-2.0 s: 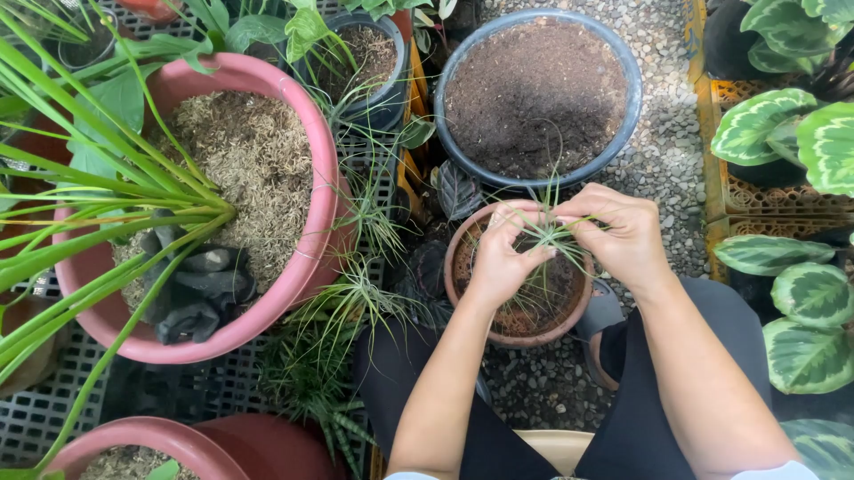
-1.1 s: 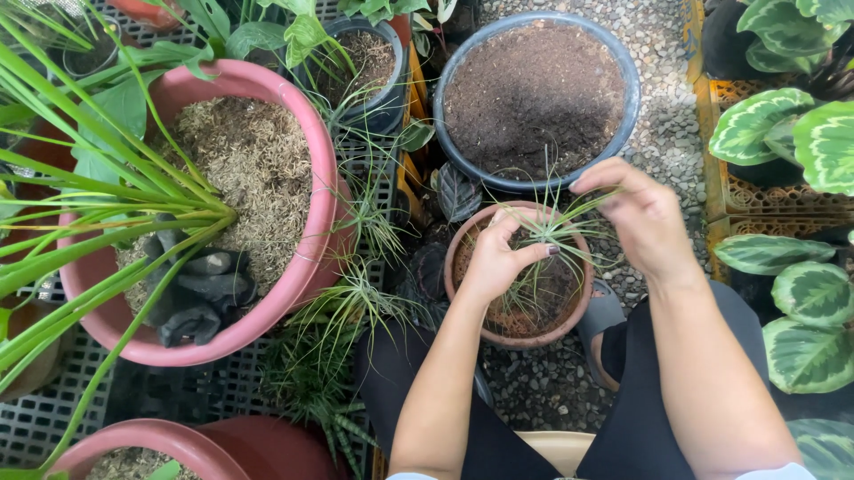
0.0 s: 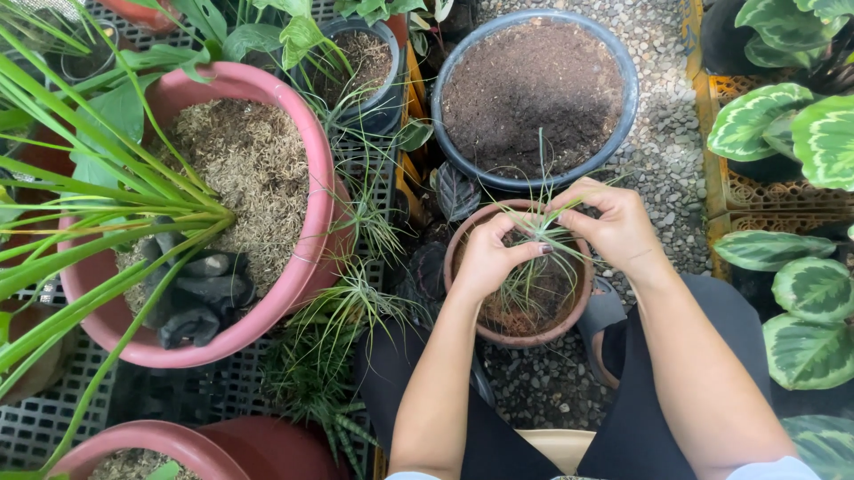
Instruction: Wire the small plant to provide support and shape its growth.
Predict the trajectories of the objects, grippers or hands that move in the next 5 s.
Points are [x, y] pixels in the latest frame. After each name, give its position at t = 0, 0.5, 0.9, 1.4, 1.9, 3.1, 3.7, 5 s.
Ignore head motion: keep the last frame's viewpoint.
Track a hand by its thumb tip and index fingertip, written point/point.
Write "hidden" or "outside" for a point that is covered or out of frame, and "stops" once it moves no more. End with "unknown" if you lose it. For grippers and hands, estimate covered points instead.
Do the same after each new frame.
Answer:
larger spiky air plant with wire hook: [539, 235] [540, 233] [548, 236] [535, 253] [540, 245] [555, 260] [548, 228] [516, 234]
left hand: [552, 252]/[543, 223] [554, 251]/[541, 226] [502, 224]/[502, 223] [520, 210]/[526, 203] [522, 212]/[525, 223] [523, 209]/[528, 205] [497, 213]/[498, 201] [484, 186]/[480, 165]
right hand: [552, 217]/[549, 209] [547, 218]/[551, 225] [560, 213]/[564, 220] [540, 232]/[538, 233] [546, 226]/[543, 228] [542, 234]/[551, 244] [555, 206]/[559, 205] [678, 163]/[683, 156]

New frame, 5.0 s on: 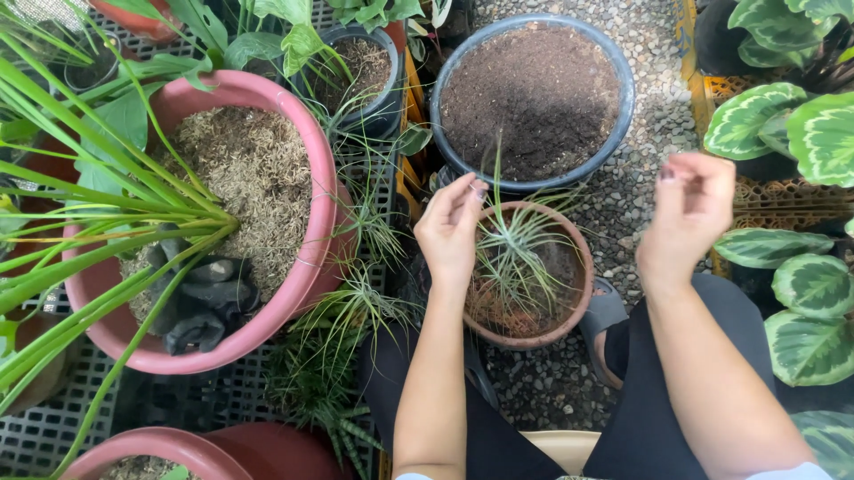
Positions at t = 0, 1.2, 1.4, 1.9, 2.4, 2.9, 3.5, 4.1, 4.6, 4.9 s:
larger spiky air plant with wire hook: [510, 241] [530, 229] [532, 229] [526, 229] [530, 231] [537, 214] [539, 213] [525, 206] [512, 207] [512, 208]
left hand: [477, 195]/[472, 174] [522, 202]/[510, 187] [516, 200]/[504, 193] [505, 197]/[498, 202] [490, 202]/[499, 183] [541, 301]/[556, 308] [541, 240]/[534, 222] [540, 230]/[534, 212] [538, 224]/[526, 207] [536, 222]/[525, 206]
right hand: [667, 169]/[671, 162] [541, 235]/[541, 226] [544, 236]/[542, 228] [537, 237]/[535, 229] [536, 238]/[536, 227] [551, 222]/[552, 211] [542, 220]/[548, 214] [615, 199]/[614, 192] [540, 234]/[539, 227] [541, 238]/[539, 226]

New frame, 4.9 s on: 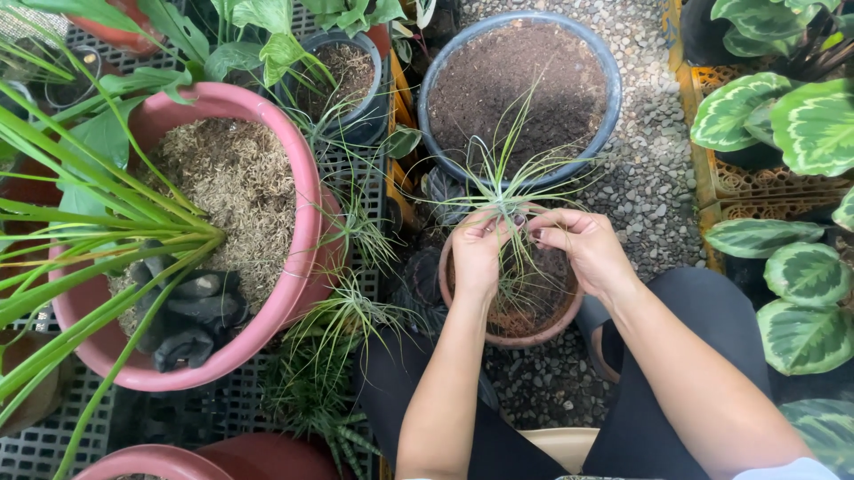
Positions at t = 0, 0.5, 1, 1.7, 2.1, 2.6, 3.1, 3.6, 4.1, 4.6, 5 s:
larger spiky air plant with wire hook: [503, 203] [509, 204] [506, 207] [494, 205] [495, 204] [510, 204] [517, 206] [523, 215] [521, 225] [513, 242] [514, 245]
left hand: [528, 216]/[516, 201] [527, 215]/[515, 199] [524, 215]/[512, 200] [522, 212]/[510, 197] [520, 211]/[509, 198] [524, 214]/[514, 202] [517, 220]/[513, 210] [520, 225]/[517, 218] [502, 340]/[511, 342] [484, 236]/[491, 212] [473, 230]/[490, 226]
right hand: [534, 232]/[532, 220] [534, 233]/[531, 224] [539, 237]/[534, 228] [525, 252]/[522, 241] [527, 249]/[525, 241] [554, 241]/[547, 197] [549, 206]/[546, 196] [541, 210]/[540, 215] [539, 230]/[538, 232] [532, 239]/[532, 244] [533, 242]/[535, 248]

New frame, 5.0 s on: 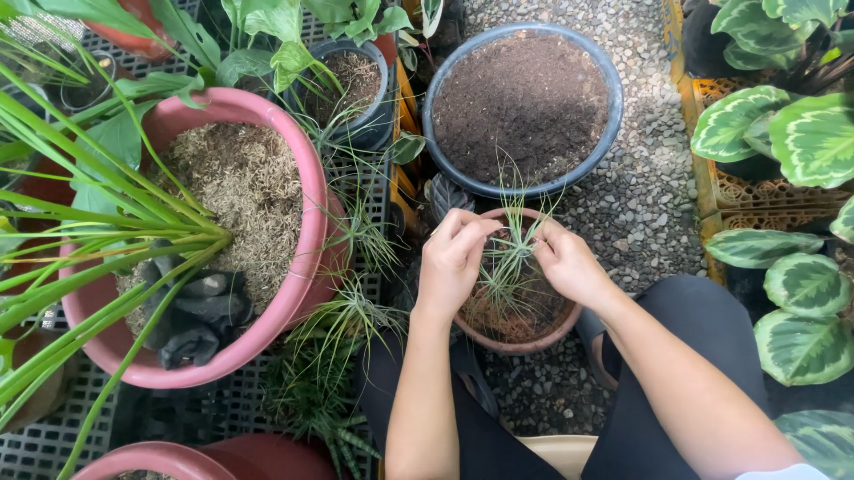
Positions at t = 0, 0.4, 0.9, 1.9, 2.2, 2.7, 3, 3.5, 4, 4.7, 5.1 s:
larger spiky air plant with wire hook: [519, 248] [519, 244] [529, 226] [406, 163] [342, 171] [349, 173] [377, 183] stops
smaller spiky air plant: [496, 287] [496, 287] [496, 287] [496, 287] [496, 287] [496, 287] [496, 287] [496, 287] [544, 263] stops
thin silver wire: hidden hidden hidden hidden hidden hidden [489, 243] [489, 243] [487, 251] [485, 260] [495, 229]
left hand: [480, 231]/[497, 228] [490, 228]/[506, 219] [348, 218]/[355, 200] [336, 243]/[305, 218] [339, 243]/[296, 212] [334, 183]/[322, 158] [352, 187]/[321, 142] [504, 262]/[481, 266] [525, 250]/[528, 240] [496, 285]/[495, 287] [492, 268]/[491, 272]
right hand: [538, 246]/[540, 252] [538, 246]/[536, 250] [546, 232]/[542, 235] [422, 162]/[424, 168] [363, 164]/[374, 173] [368, 178]/[373, 179] [477, 178]/[471, 167] [535, 273]/[534, 275] [561, 250]/[551, 252] [555, 264]/[552, 266] [554, 266]/[546, 259]

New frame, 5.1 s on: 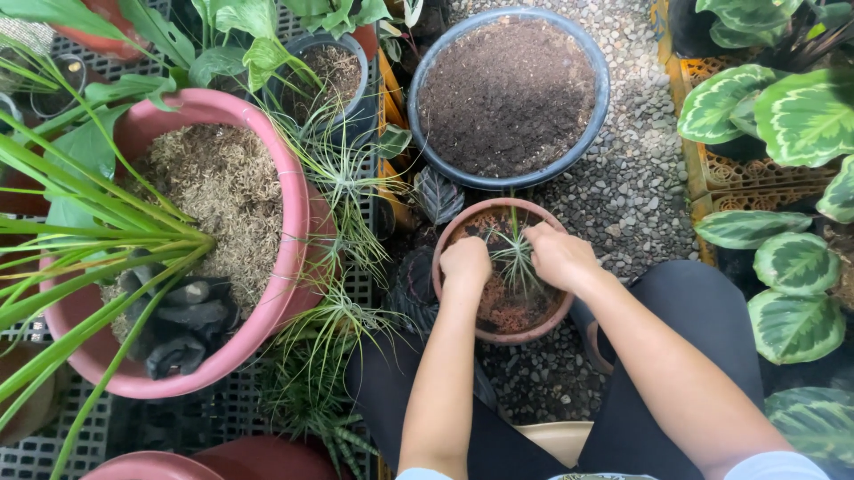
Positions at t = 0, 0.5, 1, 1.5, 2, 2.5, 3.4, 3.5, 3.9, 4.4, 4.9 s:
smaller spiky air plant: [516, 251] [502, 250] [509, 267] stops
thin silver wire: [477, 218] [489, 153] [536, 156] [515, 193] [523, 208] [519, 193] [549, 195] [550, 196] [557, 192] [549, 193] [548, 191]
left hand: [475, 258]/[475, 261] [463, 239]/[468, 240] [499, 230]/[496, 231] [503, 187]/[519, 194] [532, 215]/[543, 189] [525, 207]/[544, 184] [534, 213]/[545, 204] [535, 214]/[546, 206] [547, 220]/[559, 218] [538, 209]/[551, 215] [534, 209]/[547, 217]
right hand: [535, 253]/[527, 246] [531, 222]/[517, 219] [555, 189]/[533, 194] [526, 229]/[507, 225] [515, 228]/[501, 232] [522, 230]/[510, 245] [550, 191]/[542, 188] [557, 185]/[550, 180] [559, 183]/[552, 182] [541, 197]/[545, 175] [536, 197]/[542, 181]

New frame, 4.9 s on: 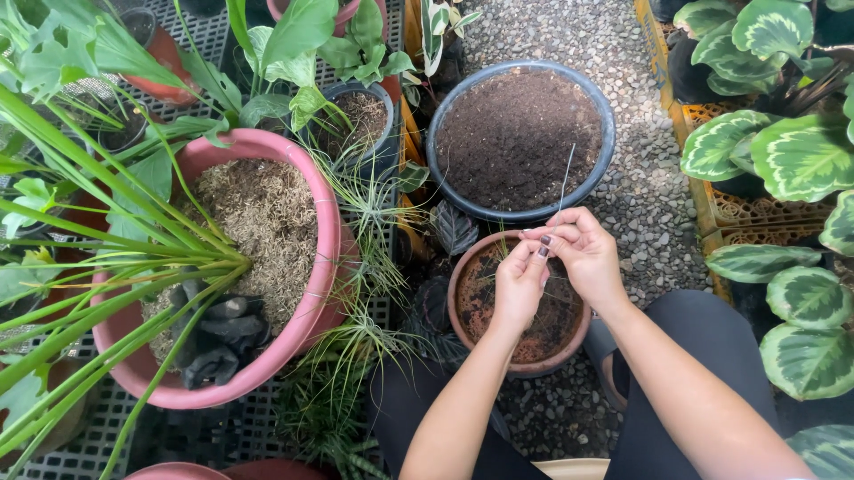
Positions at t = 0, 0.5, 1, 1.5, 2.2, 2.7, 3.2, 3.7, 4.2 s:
thin silver wire: [554, 229] [565, 227] [575, 228] [503, 227] [500, 220] [491, 212] [498, 214] [532, 224] [530, 222]
left hand: [541, 247]/[553, 254] [547, 255]/[557, 258] [545, 266]/[554, 259] [507, 230]/[506, 221] [502, 219]/[501, 215] [492, 213]/[491, 207] [498, 213]/[498, 207] [533, 227]/[542, 210] [531, 226]/[541, 218]
right hand: [542, 235]/[548, 221] [571, 213]/[560, 196] [589, 207]/[580, 191] [535, 244]/[520, 246] [529, 268]/[517, 274] [528, 269]/[510, 264] [521, 276]/[509, 271] [544, 252]/[529, 249] [542, 255]/[527, 256]

